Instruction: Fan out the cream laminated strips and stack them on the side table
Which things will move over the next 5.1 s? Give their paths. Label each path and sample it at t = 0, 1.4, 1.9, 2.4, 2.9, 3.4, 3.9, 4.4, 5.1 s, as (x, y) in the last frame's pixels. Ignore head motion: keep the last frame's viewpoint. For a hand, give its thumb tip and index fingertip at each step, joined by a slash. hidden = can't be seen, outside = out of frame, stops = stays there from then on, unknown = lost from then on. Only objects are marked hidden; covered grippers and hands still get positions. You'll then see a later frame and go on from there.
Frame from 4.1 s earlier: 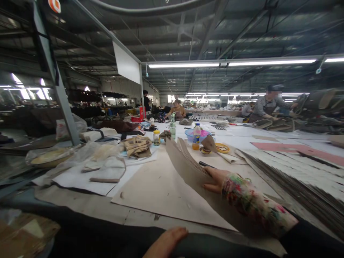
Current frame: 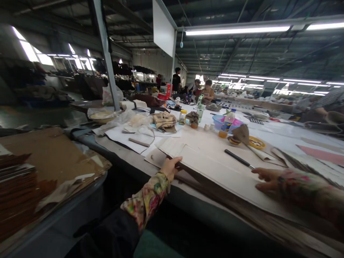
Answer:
stack of cream laminated strips: (223, 176) (222, 186) (221, 187) (218, 183) stops
left hand: (181, 159)/(178, 155) (177, 169)/(179, 163) (172, 167)/(174, 161) (169, 166)/(171, 161) (166, 165)/(167, 160) (166, 163)/(168, 162) (164, 163)/(166, 158) (164, 162)/(165, 160) (167, 158)/(165, 160)
right hand: (254, 181)/(251, 172) (188, 176)/(190, 160) (187, 176)/(188, 160) (185, 174)/(187, 159) (184, 174)/(187, 159) stops

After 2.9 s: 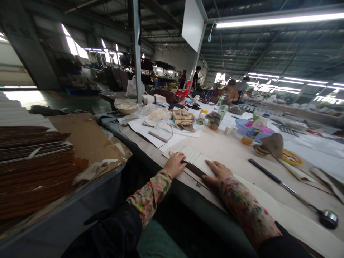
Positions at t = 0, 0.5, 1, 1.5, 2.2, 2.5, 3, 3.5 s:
left hand: (186, 164)/(187, 159) (186, 161)/(188, 161) (184, 161)/(185, 157) (183, 160)/(185, 158) (187, 156)/(184, 158) (185, 156)/(182, 158) (176, 155)/(178, 155) (180, 151)/(182, 153)

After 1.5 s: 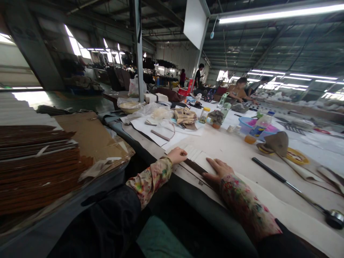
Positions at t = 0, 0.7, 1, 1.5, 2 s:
left hand: (185, 158)/(187, 156) (189, 155)/(186, 157) (187, 154)/(184, 156) (178, 153)/(180, 153) (182, 149)/(184, 151)

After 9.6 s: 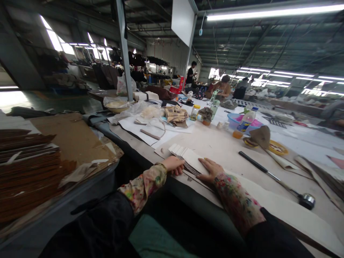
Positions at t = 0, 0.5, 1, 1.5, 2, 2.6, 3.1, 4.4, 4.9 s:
stack of cream laminated strips: (239, 192) (239, 190) (242, 192) (241, 192) (241, 193) (236, 191) (236, 192) (229, 183) (227, 183)
left hand: (186, 161)/(183, 168) (182, 157)/(183, 158) (181, 157)/(183, 156) (177, 158)/(183, 152) (178, 159)/(183, 151) (183, 159)/(186, 157) (177, 157)/(181, 150) (196, 168)/(196, 168) (176, 149)/(177, 149)
right hand: (199, 176)/(201, 158) (199, 177)/(200, 159) (202, 178)/(203, 161) (201, 177)/(202, 160) (202, 174)/(202, 160) (195, 169)/(193, 162) (200, 172)/(194, 164) (210, 166)/(212, 162) (209, 167)/(211, 163)

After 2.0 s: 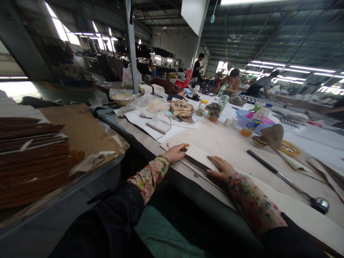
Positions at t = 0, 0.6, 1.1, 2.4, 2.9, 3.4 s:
stack of cream laminated strips: (250, 193) (244, 190) (245, 192) (236, 182) (235, 182) (246, 186)
left hand: (184, 155)/(190, 146) (190, 155)/(192, 152) (183, 153)/(188, 146) (203, 165)/(203, 164) (182, 144)/(182, 144) (184, 145)/(181, 147)
right hand: (208, 171)/(208, 157) (202, 166)/(199, 158) (206, 169)/(200, 161) (217, 164)/(218, 160) stops

